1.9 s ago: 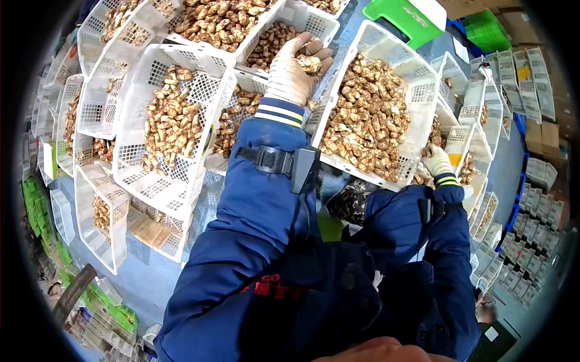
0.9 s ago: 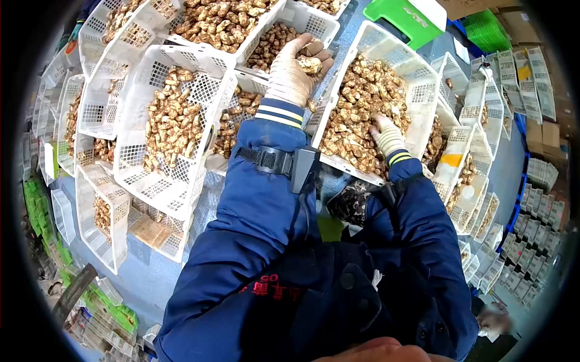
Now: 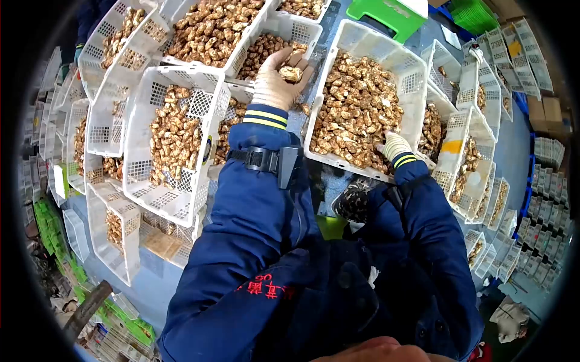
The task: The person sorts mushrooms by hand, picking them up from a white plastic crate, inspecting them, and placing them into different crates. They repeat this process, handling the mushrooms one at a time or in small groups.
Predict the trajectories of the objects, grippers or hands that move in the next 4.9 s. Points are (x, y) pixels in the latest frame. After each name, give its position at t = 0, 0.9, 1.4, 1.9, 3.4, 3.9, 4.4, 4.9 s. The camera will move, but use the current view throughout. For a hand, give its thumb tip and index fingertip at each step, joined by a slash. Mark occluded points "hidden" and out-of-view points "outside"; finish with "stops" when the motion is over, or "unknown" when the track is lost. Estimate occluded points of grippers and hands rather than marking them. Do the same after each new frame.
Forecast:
pale stubby mushroom: (290, 73) (280, 75) (280, 66) hidden hidden hidden hidden hidden
left hand: (282, 51)/(291, 50) (272, 57)/(287, 58) (270, 66)/(279, 57) (236, 71)/(238, 65) (358, 105)/(356, 100) (358, 105)/(357, 101) (361, 110)/(359, 107) (363, 120)/(366, 116)
right hand: (378, 145)/(387, 133) (372, 150)/(378, 137) (370, 149)/(379, 135) (373, 136)/(373, 125) (429, 150)/(432, 139) (386, 150)/(386, 137) (378, 144)/(383, 125) (374, 138)/(376, 127)

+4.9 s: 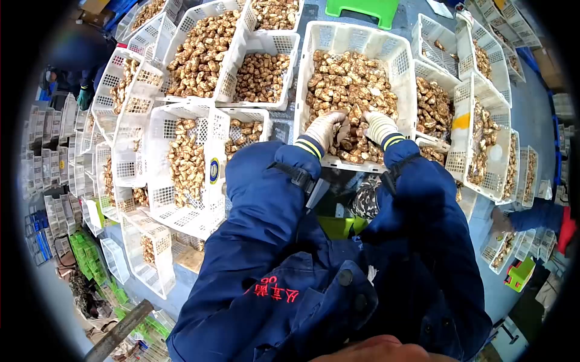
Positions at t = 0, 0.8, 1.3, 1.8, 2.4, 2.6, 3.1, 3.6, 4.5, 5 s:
left hand: (343, 115)/(347, 111) (343, 117)/(341, 108) (345, 109)/(343, 106) (347, 118)/(348, 108) (347, 107)/(350, 107) (348, 108)/(351, 108) (353, 110)/(351, 108) (348, 107)/(353, 107) (341, 103)/(343, 104) (339, 104)/(341, 104)
right hand: (366, 131)/(367, 119) (351, 121)/(354, 115) (365, 114)/(368, 103) (376, 108)/(379, 95) (369, 96)/(367, 87) (372, 105)/(369, 94) (361, 109)/(359, 100) (378, 112)/(380, 98) (379, 123)/(384, 112) (375, 108)/(376, 97)

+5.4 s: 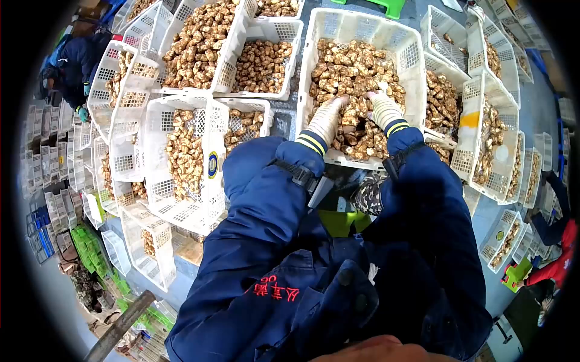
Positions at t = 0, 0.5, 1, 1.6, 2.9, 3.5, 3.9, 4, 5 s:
large handful of mushrooms: hidden (352, 113) (364, 108) (458, 158) hidden hidden hidden hidden hidden
left hand: (345, 97)/(348, 96) (344, 98)/(345, 97) (348, 97)/(350, 96) (459, 141)/(456, 136) (336, 110)/(339, 104) (350, 105)/(355, 109) (350, 111)/(353, 109) (351, 110)/(354, 110) (352, 111)/(354, 103)
right hand: (370, 115)/(368, 95) (364, 114)/(364, 97) (377, 106)/(370, 91) (465, 174)/(472, 149) (387, 125)/(390, 114) (377, 116)/(374, 103) (363, 115)/(362, 95) (363, 112)/(361, 94) (377, 94)/(386, 81)

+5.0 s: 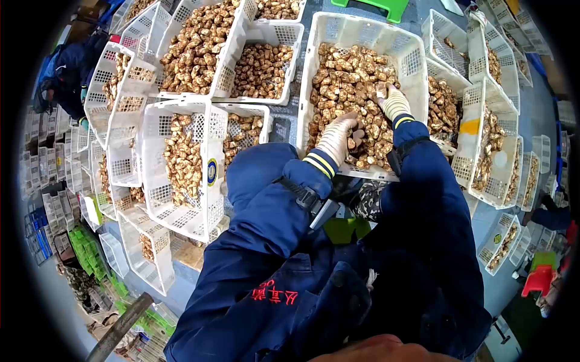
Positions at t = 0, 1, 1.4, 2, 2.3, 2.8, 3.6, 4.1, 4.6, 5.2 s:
bunch of large pale mushrooms: hidden hidden (357, 127) (359, 135) (359, 135) (345, 109) (287, 67) (286, 60) (271, 55) (274, 56)
left hand: (354, 120)/(357, 113) (347, 106)/(350, 109) (349, 107)/(356, 110) (357, 115)/(360, 112) (356, 117)/(358, 113) (334, 89)/(343, 87) (273, 49)/(283, 51) (271, 46)/(281, 46) (255, 42)/(267, 42) (257, 47)/(268, 47)
right hand: (378, 101)/(388, 88) (381, 100)/(382, 85) (372, 98)/(366, 96) (382, 108)/(376, 94) (390, 110)/(387, 98) (379, 121)/(375, 113) (371, 89)/(374, 80) (360, 73)/(365, 60) (323, 84)/(324, 69) (370, 70)/(364, 71)

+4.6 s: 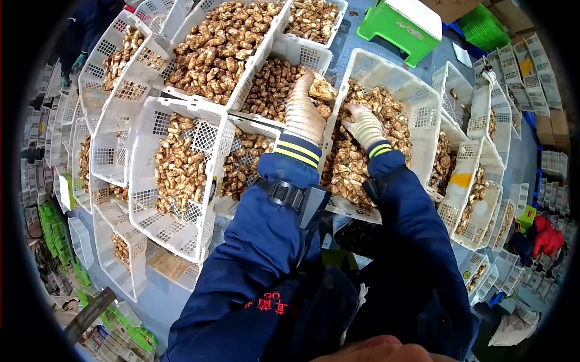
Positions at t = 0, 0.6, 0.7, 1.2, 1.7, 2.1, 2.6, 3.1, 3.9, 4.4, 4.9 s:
bunch of large pale mushrooms: (322, 91) (319, 90) (318, 91) (320, 92) (320, 90) (307, 85) (312, 86) (320, 88) hidden hidden hidden
small bunch of brown mushrooms: hidden (392, 131) (432, 141) hidden hidden hidden hidden hidden hidden hidden hidden
small brown mushroom: hidden hidden hidden hidden (365, 125) (319, 135) hidden hidden hidden hidden hidden
small bunch of brown mushrooms: hidden hidden hidden hidden hidden hidden hidden (379, 144) (461, 272) hidden hidden
left hand: (310, 72)/(320, 74) (305, 75)/(314, 78) (304, 74)/(314, 77) (308, 73)/(316, 76) (305, 73)/(315, 75) (289, 64)/(292, 63) (295, 67)/(304, 68) (305, 69)/(315, 69) (485, 268)/(475, 244) (401, 180)/(399, 172) (337, 127)/(341, 118)
right hand: (347, 124)/(350, 109) (404, 130)/(395, 126) (449, 141)/(438, 136) (357, 136)/(361, 121) (370, 127)/(364, 122) (318, 137)/(324, 120) (341, 126)/(346, 109) (391, 131)/(374, 129) (472, 274)/(472, 264) (459, 266)/(457, 260) (443, 190)/(437, 180)

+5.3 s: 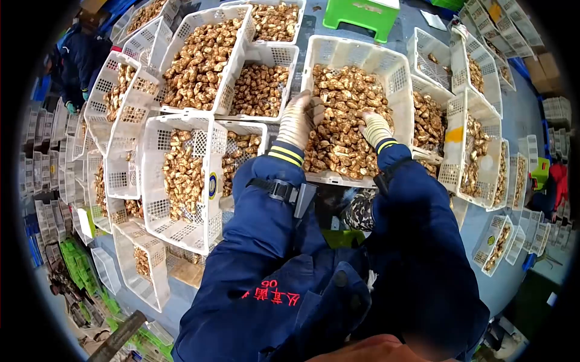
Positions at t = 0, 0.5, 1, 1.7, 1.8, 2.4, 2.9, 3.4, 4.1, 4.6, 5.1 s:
pale elongated mushroom: hidden hidden hidden hidden hidden hidden hidden (338, 128) (315, 130) (316, 129) (353, 122)
left hand: (306, 95)/(309, 90) (305, 89)/(309, 89) (200, 108)/(213, 99) (273, 106)/(280, 104) (275, 103)/(283, 102) (295, 97)/(301, 95) (295, 97)/(300, 94) (299, 99)/(302, 96) (310, 100)/(315, 98) (310, 99)/(316, 96) (342, 123)/(338, 110)
right hand: (362, 127)/(363, 115) (343, 107)/(341, 100) (353, 155)/(352, 146) (331, 168)/(332, 155) (332, 166)/(333, 157) (353, 140)/(353, 132) (342, 158)/(346, 143) (343, 136)/(342, 125) (343, 154)/(346, 143) (359, 117)/(346, 121) (364, 111)/(351, 117)

